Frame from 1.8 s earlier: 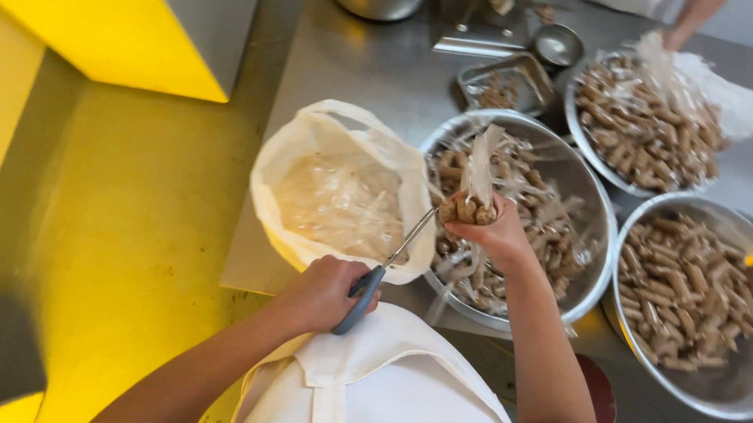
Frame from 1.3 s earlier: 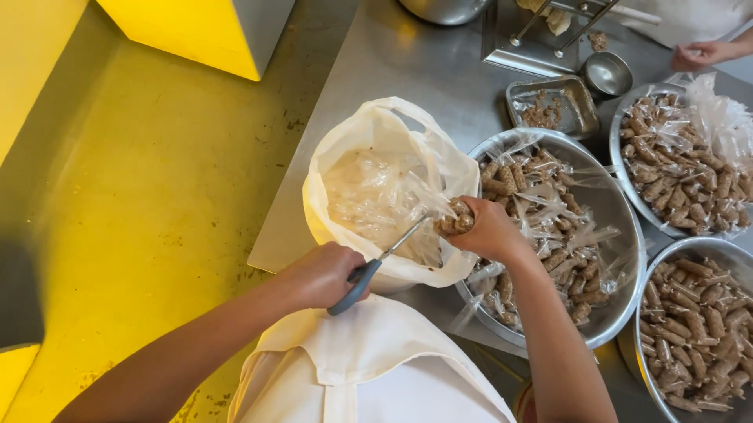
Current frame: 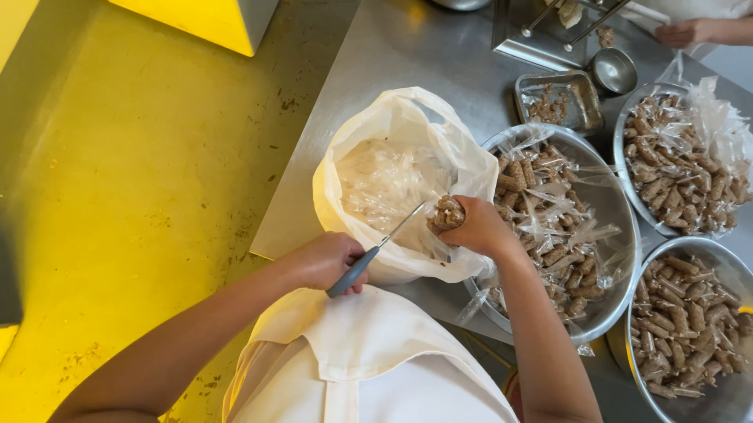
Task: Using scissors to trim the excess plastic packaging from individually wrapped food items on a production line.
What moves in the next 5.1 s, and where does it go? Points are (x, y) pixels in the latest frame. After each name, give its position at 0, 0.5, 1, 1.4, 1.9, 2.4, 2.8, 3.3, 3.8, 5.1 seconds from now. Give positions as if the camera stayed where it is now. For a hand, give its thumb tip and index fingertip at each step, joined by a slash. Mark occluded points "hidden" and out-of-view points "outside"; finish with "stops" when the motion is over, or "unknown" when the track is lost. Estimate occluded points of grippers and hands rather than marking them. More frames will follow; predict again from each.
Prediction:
grey-handled scissors: (373, 251) (385, 246) (427, 273) (431, 273) (417, 241) (489, 224) (476, 212) (457, 227) (427, 267) (421, 264)
bunch of plastic-wrapped brown rolls: (446, 214) (483, 189) (494, 181) (494, 186) (500, 188) (461, 192) (469, 199) (494, 190) (507, 192) (492, 202)
left hand: (364, 281)/(364, 279) (389, 276)/(392, 284) (433, 302)/(429, 310) (436, 302)/(428, 310) (438, 253)/(433, 238) (451, 240)/(465, 206) (450, 241)/(463, 199) (451, 268)/(458, 238) (422, 301)/(414, 291) (430, 289)/(428, 302)
right hand: (441, 242)/(441, 215) (480, 183)/(479, 172) (500, 169)/(493, 165) (504, 176)/(495, 174) (524, 191)/(506, 163) (504, 206)/(476, 173) (501, 213)/(491, 175) (536, 197)/(516, 166) (545, 201)/(534, 166) (530, 219)/(524, 178)

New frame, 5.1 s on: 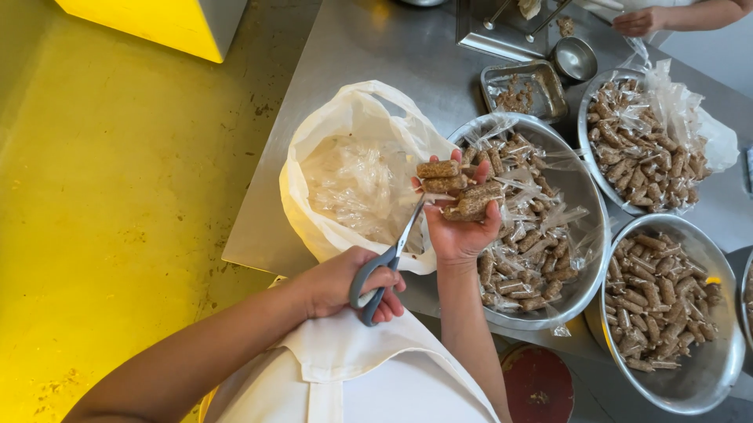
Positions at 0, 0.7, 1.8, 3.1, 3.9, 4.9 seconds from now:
grey-handled scissors: (392, 255) (398, 257) (380, 251) (364, 256) (355, 255) (389, 190)
bunch of plastic-wrapped brown rolls: (459, 189) (452, 194) (457, 199) (457, 196) (447, 195) (545, 232)
left hand: (401, 279)/(401, 292) (405, 280)/(404, 292) (389, 275)/(382, 283) (357, 285)/(347, 280) (358, 282)/(357, 289) (396, 218)/(393, 189)
right hand: (495, 203)/(488, 164) (493, 209)/(482, 165) (493, 203)/(481, 170) (437, 188)/(463, 185) (440, 185)/(458, 178) (564, 229)/(556, 219)

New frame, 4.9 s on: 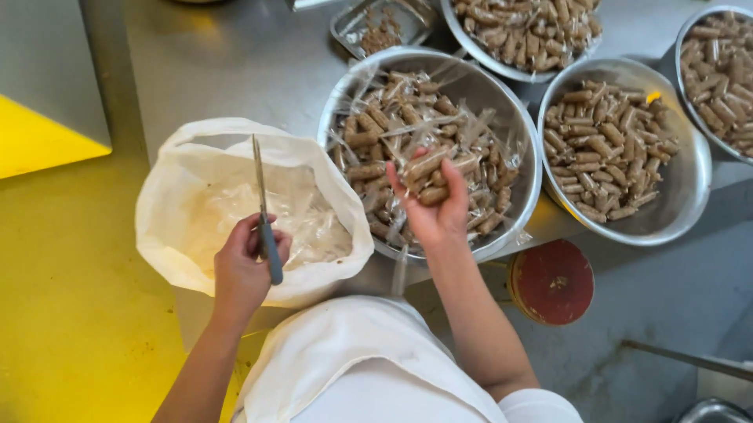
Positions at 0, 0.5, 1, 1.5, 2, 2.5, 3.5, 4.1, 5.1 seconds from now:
grey-handled scissors: (265, 221) (358, 184) (271, 210) (251, 212) (257, 209) (268, 218) (288, 226) (273, 226) (276, 297)
bunch of plastic-wrapped brown rolls: (433, 174) (382, 168) (595, 134) hidden hidden hidden hidden hidden hidden
bunch of plastic-wrapped brown rolls: hidden hidden hidden hidden (522, 149) (501, 134) (497, 156) (476, 159) (329, 199)
left hand: (289, 242)/(269, 217) (371, 205)/(353, 176) (269, 249)/(262, 213) (269, 241)/(240, 207) (276, 233)/(252, 213) (284, 242)/(262, 226) (298, 246)/(283, 226) (293, 240)/(273, 221) (286, 325)/(283, 328)
right hand: (445, 162)/(437, 154) (390, 151)/(377, 147) (612, 114)/(611, 112) (483, 205)/(476, 208) (522, 153)/(524, 140) (497, 138)/(494, 130) (490, 151)/(495, 137) (468, 171)/(480, 155) (328, 227)/(319, 191)

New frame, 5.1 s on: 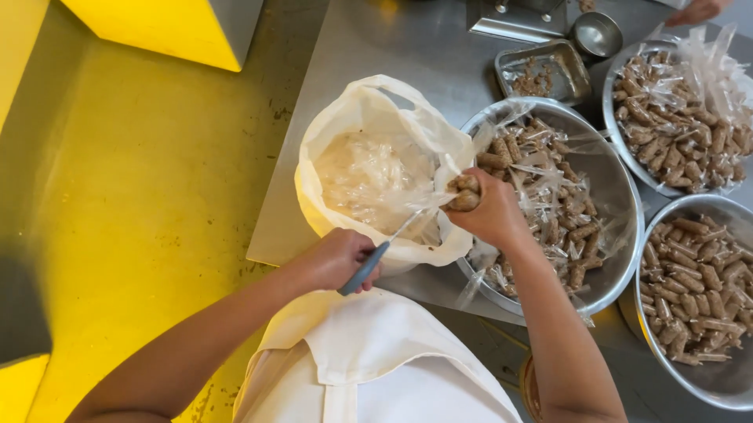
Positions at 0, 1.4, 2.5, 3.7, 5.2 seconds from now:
grey-handled scissors: (382, 248) (372, 247) (358, 249) (418, 252) (400, 242)
bunch of plastic-wrapped brown rolls: (464, 193) (440, 189) (413, 217) (476, 162) (469, 180)
left hand: (379, 275)/(373, 277) (368, 276)/(371, 275) (361, 273)/(358, 282) (426, 278)/(427, 293) (409, 266)/(410, 274)
right hand: (450, 215)/(457, 182) (446, 191)/(442, 175) (428, 213)/(421, 213) (486, 149)/(484, 150) (473, 169)/(475, 177)

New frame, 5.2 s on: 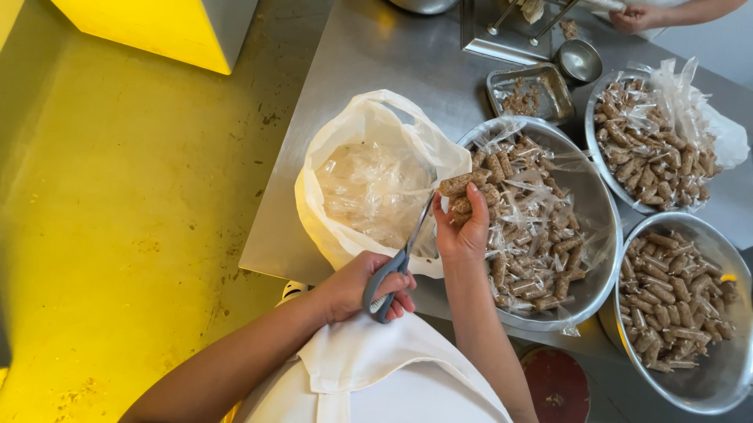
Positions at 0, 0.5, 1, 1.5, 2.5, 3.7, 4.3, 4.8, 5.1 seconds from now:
grey-handled scissors: (402, 256) (371, 249) (404, 247) (454, 244) (464, 236) (463, 239) (469, 234) (475, 236) (476, 242)
bunch of plastic-wrapped brown rolls: (466, 196) (614, 233) hidden hidden hidden hidden hidden hidden hidden
bunch of plastic-wrapped brown rolls: hidden hidden hidden (557, 219) (643, 188) (552, 194) (552, 186) (602, 213) (597, 234)
left hand: (412, 280)/(411, 287) (382, 265)/(382, 274) (410, 268)/(412, 278) (464, 264)/(463, 271) (477, 254)/(474, 260) (477, 257)/(473, 260) (481, 253)/(477, 254) (488, 254)/(485, 257) (488, 260)/(484, 261)
right hand: (470, 186)/(472, 193) (656, 238)/(634, 235) (526, 246)/(533, 236) (554, 218)/(558, 223) (629, 170)/(635, 181) (547, 198)/(551, 185) (553, 196)/(557, 181) (588, 208)/(590, 206) (612, 219)/(592, 229)

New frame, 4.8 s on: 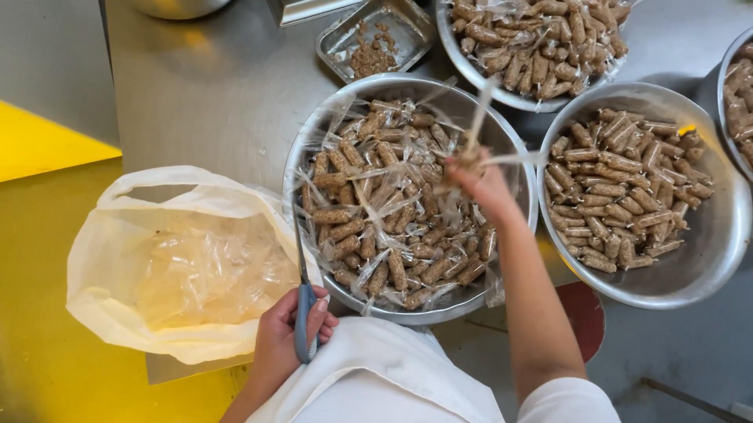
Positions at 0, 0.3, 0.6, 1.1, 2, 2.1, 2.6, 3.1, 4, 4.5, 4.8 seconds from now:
grey-handled scissors: (305, 284) (304, 293) (303, 299) (293, 300) (302, 294) (301, 292) (303, 297) (306, 294) (275, 321) (238, 344) (217, 351)
bunch of plastic-wrapped brown rolls: (466, 165) (483, 183) (491, 192) (457, 190) (448, 166) (444, 171) (470, 163) (441, 167) (448, 199) (266, 253) (247, 262)
left hand: (324, 300)/(330, 298) (323, 309)/(328, 305) (322, 316)/(327, 312) (314, 319)/(318, 312) (321, 313)/(326, 307) (321, 313)/(324, 305) (321, 314)/(326, 309) (325, 311)/(329, 307) (292, 349)/(293, 329) (236, 379)/(233, 364) (222, 390)/(221, 377)
right hand: (446, 169)/(453, 160) (482, 166)/(485, 172) (480, 191)/(488, 179) (443, 202)/(456, 186) (430, 170)/(459, 153) (430, 181)/(454, 164) (472, 160)/(476, 155) (434, 180)/(445, 158) (422, 212)/(452, 179) (241, 266)/(255, 199) (239, 278)/(232, 217)

